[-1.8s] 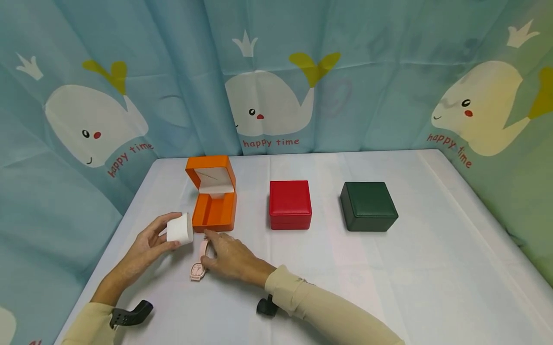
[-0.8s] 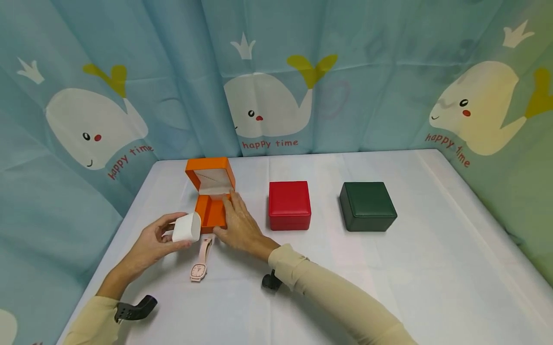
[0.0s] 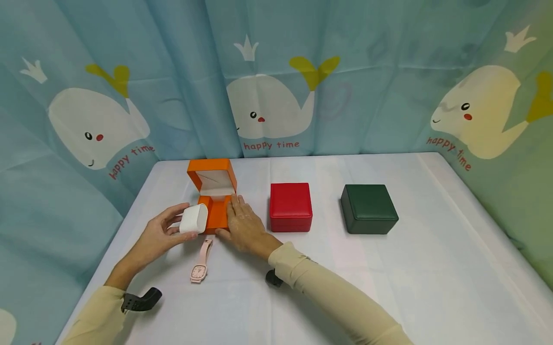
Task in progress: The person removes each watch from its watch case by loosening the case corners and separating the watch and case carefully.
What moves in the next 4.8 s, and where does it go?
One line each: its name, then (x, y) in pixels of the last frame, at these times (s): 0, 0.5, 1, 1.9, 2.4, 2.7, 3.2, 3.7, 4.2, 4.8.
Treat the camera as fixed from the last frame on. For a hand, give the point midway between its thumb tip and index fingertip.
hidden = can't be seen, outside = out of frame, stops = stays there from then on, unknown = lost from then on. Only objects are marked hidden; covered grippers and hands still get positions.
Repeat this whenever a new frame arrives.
white watch cushion: (194, 219) (201, 211) (205, 210) (211, 209) stops
left hand: (191, 220) (200, 211) (206, 210) (210, 210) (211, 210) stops

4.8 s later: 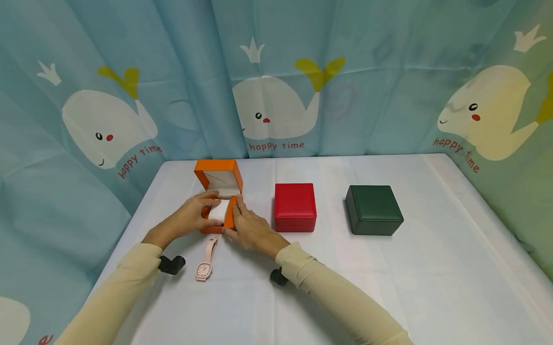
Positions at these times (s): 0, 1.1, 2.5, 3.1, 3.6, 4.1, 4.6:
left hand: (220, 212) (218, 211) (205, 158) (227, 149) (232, 163) (229, 169) (228, 176)

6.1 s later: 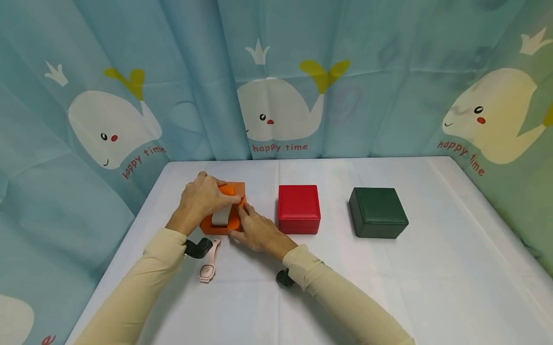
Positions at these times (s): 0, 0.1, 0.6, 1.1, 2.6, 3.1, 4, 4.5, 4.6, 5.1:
left hand: (230, 193) (229, 195) (229, 195) (229, 199) (229, 202) (229, 203) (230, 208) (230, 210) stops
right hand: (232, 219) (232, 219) (232, 218) (231, 219) (235, 219) (236, 223) (237, 223) (238, 224) (240, 226) (252, 239)

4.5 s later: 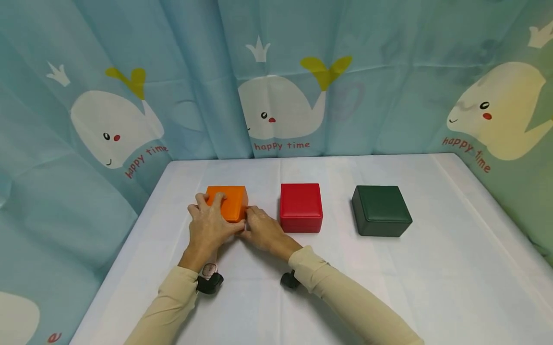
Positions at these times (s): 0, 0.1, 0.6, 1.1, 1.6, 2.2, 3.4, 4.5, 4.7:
left hand: (232, 208) (232, 208) (234, 212) (279, 216) (292, 213) (290, 217) stops
right hand: (241, 223) (242, 225) (254, 238) (299, 214) (306, 205) (305, 206) (304, 201) (313, 165) (312, 170)

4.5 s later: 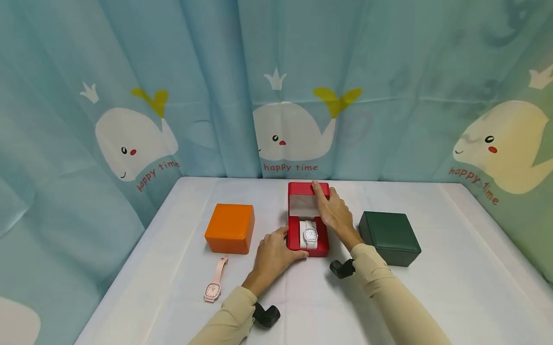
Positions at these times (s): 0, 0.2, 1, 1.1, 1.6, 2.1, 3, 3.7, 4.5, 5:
white wristwatch: (310, 235) (310, 235) (310, 235) (310, 235) (310, 235) (311, 234) (310, 238) (308, 239) (309, 273) (308, 278)
white watch cushion: (304, 234) (304, 234) (304, 234) (304, 234) (304, 234) (305, 233) (305, 231) (304, 230) (303, 269) (302, 276)
left hand: (298, 241) (298, 241) (299, 238) (300, 237) (298, 240) (298, 240) (299, 243) (290, 236) (295, 260) (297, 270)
right hand: (321, 186) (320, 190) (323, 189) (324, 191) (308, 229) (308, 232) (306, 234) (305, 234) (302, 270) (301, 274)

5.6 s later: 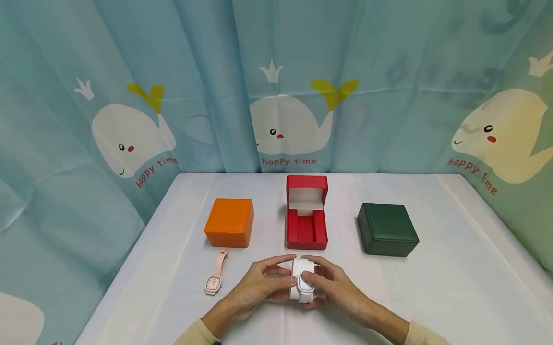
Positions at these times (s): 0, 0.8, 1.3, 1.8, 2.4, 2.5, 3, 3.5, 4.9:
white wristwatch: (305, 283) (304, 290) (306, 292) (305, 292) (308, 291) (308, 291) (308, 288) (309, 287) (310, 294)
right hand: (300, 267) (301, 269) (302, 274) (302, 271) (295, 283) (295, 284) (297, 281) (298, 281) (308, 270)

